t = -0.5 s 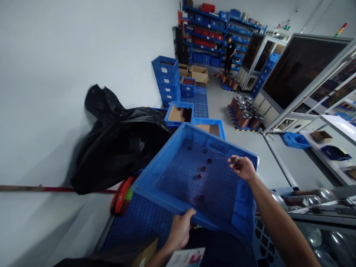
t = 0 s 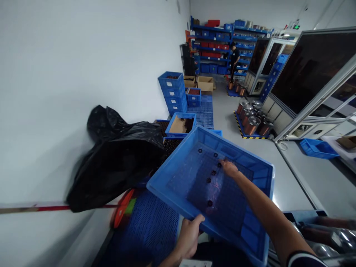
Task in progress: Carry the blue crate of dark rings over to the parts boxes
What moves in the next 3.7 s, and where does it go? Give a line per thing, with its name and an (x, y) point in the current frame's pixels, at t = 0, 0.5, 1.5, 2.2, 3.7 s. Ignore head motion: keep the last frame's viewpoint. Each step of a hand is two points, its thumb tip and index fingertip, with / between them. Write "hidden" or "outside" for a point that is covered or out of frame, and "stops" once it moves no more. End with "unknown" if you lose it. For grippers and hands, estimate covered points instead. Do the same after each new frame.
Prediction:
blue plastic crate: (212, 185) (234, 167) (249, 132) (262, 121) (244, 91)
handful of dark rings: (224, 164) (242, 153) hidden (263, 114) (240, 103)
left hand: (203, 217)/(204, 216) (228, 191)/(227, 190) (243, 141)/(240, 141) (261, 128)/(260, 129) (244, 94)/(244, 94)
right hand: (220, 168)/(221, 163) (237, 150)/(236, 150) unknown

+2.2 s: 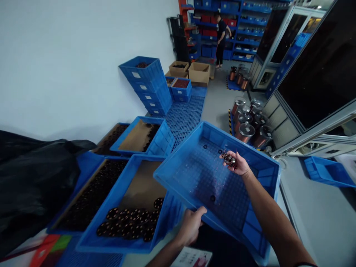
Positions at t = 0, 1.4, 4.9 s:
blue plastic crate: (219, 182) (223, 94) (206, 45)
handful of dark rings: (229, 159) (220, 111) hidden
left hand: (207, 208)/(205, 208) (222, 101)/(221, 101) (203, 47)/(203, 49)
right hand: (234, 152)/(224, 153) (219, 113)/(219, 113) (202, 45)/(202, 46)

